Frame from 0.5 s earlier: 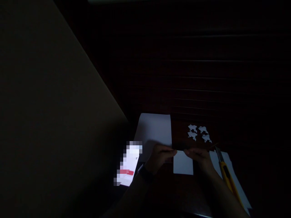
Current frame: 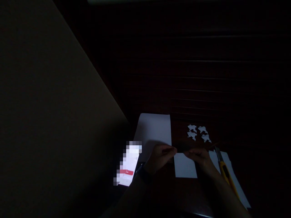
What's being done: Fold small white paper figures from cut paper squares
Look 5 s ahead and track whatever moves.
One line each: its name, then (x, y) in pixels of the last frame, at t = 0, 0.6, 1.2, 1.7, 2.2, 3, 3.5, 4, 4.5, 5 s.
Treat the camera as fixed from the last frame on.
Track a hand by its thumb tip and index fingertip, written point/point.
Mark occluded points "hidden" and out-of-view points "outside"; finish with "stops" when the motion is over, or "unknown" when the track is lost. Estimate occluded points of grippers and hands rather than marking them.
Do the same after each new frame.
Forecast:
small white paper square: (185, 165) (187, 169) (185, 158) (185, 159) (179, 148) (179, 151) (181, 145) (179, 143) (182, 148) (181, 146)
left hand: (176, 150)/(177, 154) (180, 160)/(181, 161) (176, 151)/(178, 142) (177, 154)/(180, 145) (174, 146)/(174, 148) (174, 149)/(175, 151) (176, 146)/(178, 150) (176, 147)/(174, 147) (178, 149)/(177, 150) (176, 149)/(177, 151)
right hand: (186, 153)/(187, 159) (188, 155)/(189, 162) (191, 148)/(190, 151) (190, 149)/(189, 152) (194, 143)/(184, 142) (182, 169)/(177, 164) (184, 149)/(184, 157) (187, 148)/(186, 154) (188, 146)/(188, 153) (187, 147)/(184, 144)

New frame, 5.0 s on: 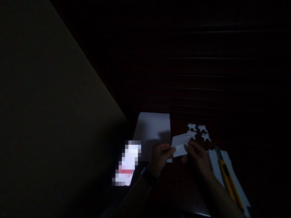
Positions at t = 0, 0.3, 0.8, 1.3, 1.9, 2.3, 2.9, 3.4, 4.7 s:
small white paper square: (181, 145) (180, 151) (182, 153) (180, 152) (176, 148) (178, 154) (178, 152) (178, 153) (173, 142)
right hand: (187, 146)/(184, 143) (186, 147)/(184, 146) (184, 151)/(182, 148) (183, 150)/(181, 148) (182, 156)/(181, 147) (182, 154)/(180, 151) (181, 155)/(180, 150) (182, 153)/(179, 149) (177, 153)/(177, 161)

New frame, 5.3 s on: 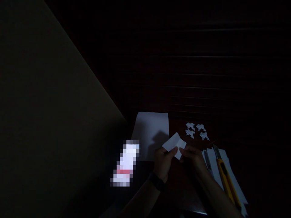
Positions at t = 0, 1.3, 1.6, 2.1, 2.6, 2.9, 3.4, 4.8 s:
small white paper square: (175, 145) (172, 142) (171, 142) (175, 146) (178, 152) (179, 154) (182, 155) (179, 158)
left hand: (177, 147)/(179, 147) (176, 147)/(176, 145) (174, 146)/(175, 145) (179, 149)/(178, 146) (180, 156)/(180, 156) (175, 152)/(177, 155) (175, 151)/(177, 157) (168, 143)/(171, 152)
right hand: (182, 150)/(184, 155) (181, 149)/(176, 153) (178, 151)/(176, 157) (184, 145)/(183, 150) (189, 144)/(184, 144) (183, 153)/(187, 159) (183, 152)/(179, 152) (183, 151)/(182, 160)

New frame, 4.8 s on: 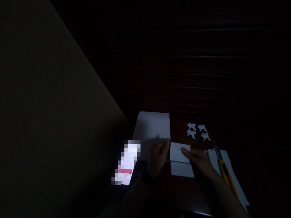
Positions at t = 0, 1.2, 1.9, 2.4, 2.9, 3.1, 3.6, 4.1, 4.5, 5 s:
small white paper square: (181, 159) (172, 152) (177, 160) (177, 159) (176, 160) (176, 160) (175, 160) (175, 161) stops
left hand: (170, 143)/(172, 153) (172, 145)/(171, 141) (178, 151)/(178, 148) (176, 151)/(178, 147) (175, 150)/(178, 148) (174, 149)/(177, 148) (175, 150)/(178, 149) (177, 150)/(177, 150) stops
right hand: (184, 151)/(184, 160) (181, 160)/(174, 149) (185, 153)/(181, 145) (183, 154)/(179, 147) (184, 155)/(179, 147) (183, 155)/(179, 147) (183, 156)/(179, 148) (181, 158)/(178, 151) (182, 153)/(179, 153) (182, 152)/(184, 158)

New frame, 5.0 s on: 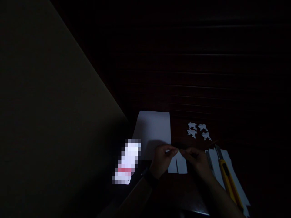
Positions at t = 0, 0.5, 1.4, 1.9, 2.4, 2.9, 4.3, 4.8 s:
small white paper square: (177, 162) (177, 162) (175, 158) (176, 161) (174, 166) (177, 165) (190, 165) (183, 154)
left hand: (178, 150)/(178, 151) (177, 149)/(177, 151) (175, 146)/(176, 148) (177, 148)/(176, 152) (175, 147)/(174, 152) (179, 151)/(179, 154) (178, 159)/(180, 162) (180, 153)/(181, 157)
right hand: (183, 151)/(184, 158) (182, 152)/(185, 160) (180, 156)/(185, 166) (181, 156)/(188, 168) (180, 161)/(181, 172) (180, 156)/(176, 159) (192, 149)/(195, 158) (191, 144)/(188, 144)

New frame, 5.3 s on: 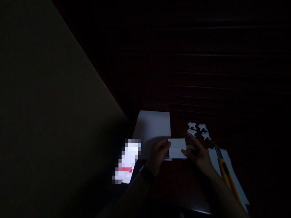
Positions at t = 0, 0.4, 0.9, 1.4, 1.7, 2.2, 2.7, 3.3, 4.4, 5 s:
small white paper square: (177, 148) (180, 151) (180, 152) (174, 147) (174, 150) (175, 150) (179, 157) (179, 158) (177, 162) (178, 158)
left hand: (171, 143)/(173, 140) (173, 146)/(175, 142) (174, 147)/(175, 145) (167, 141)/(167, 144) (166, 139)/(167, 141) (169, 140)/(171, 146) (173, 145)/(173, 150) (179, 155)/(178, 151) (175, 153)/(174, 157) (175, 148)/(175, 147)
right hand: (185, 149)/(187, 135) (187, 148)/(188, 138) (188, 146)/(187, 143) (183, 150)/(185, 160) (181, 156)/(183, 151) (184, 153)/(185, 142) (179, 153)/(176, 146) (186, 146)/(190, 154) (189, 153)/(185, 154) (181, 153)/(178, 150)

